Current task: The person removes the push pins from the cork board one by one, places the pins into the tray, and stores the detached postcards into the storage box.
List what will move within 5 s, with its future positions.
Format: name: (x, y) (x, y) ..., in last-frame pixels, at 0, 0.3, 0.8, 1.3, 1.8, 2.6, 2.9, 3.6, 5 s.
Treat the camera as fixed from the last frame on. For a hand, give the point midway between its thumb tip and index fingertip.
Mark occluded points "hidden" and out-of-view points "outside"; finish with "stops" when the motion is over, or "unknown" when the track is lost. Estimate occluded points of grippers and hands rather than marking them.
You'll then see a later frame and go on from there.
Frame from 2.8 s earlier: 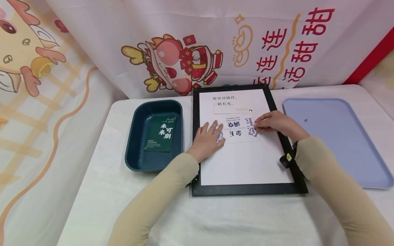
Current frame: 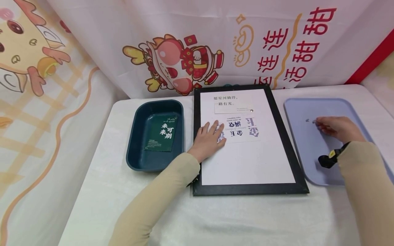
right hand: (314, 119) (313, 115) (302, 104) (285, 106) (273, 110) (270, 114) (271, 114) unknown

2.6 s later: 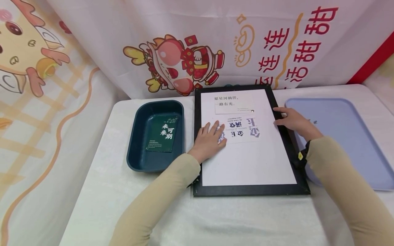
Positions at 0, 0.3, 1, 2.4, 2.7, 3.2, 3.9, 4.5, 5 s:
white postcard with blue characters: (239, 130) (238, 129) (238, 130) (237, 132) (236, 133) (233, 128) (227, 119) (197, 111) (174, 114)
left hand: (221, 132) (222, 132) (223, 135) (224, 138) (224, 137) (223, 135) (219, 128) (191, 120) (170, 122)

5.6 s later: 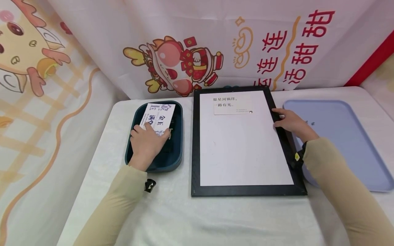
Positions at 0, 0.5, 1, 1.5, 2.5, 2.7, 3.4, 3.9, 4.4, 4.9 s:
white postcard with blue characters: (156, 120) (158, 131) (161, 132) stops
left hand: (154, 127) (156, 136) (159, 140) (163, 135) (201, 113) (209, 114) (216, 114) (218, 117) (222, 120) unknown

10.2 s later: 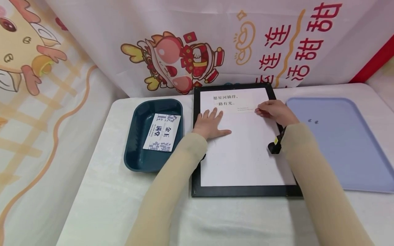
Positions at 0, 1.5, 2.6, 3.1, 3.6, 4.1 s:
metal push pin: (257, 109) (273, 103) (310, 107) (322, 109) (322, 112) (317, 115)
right hand: (253, 106) (268, 100) (304, 105) (316, 107) (318, 110) (316, 111)

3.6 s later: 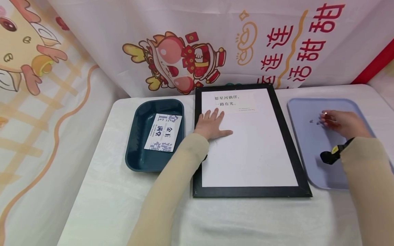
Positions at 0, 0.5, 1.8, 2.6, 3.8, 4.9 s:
white postcard with green text: hidden hidden hidden (234, 103) (234, 109) (233, 114)
right hand: (320, 111) (317, 112) (290, 103) (273, 109) unknown

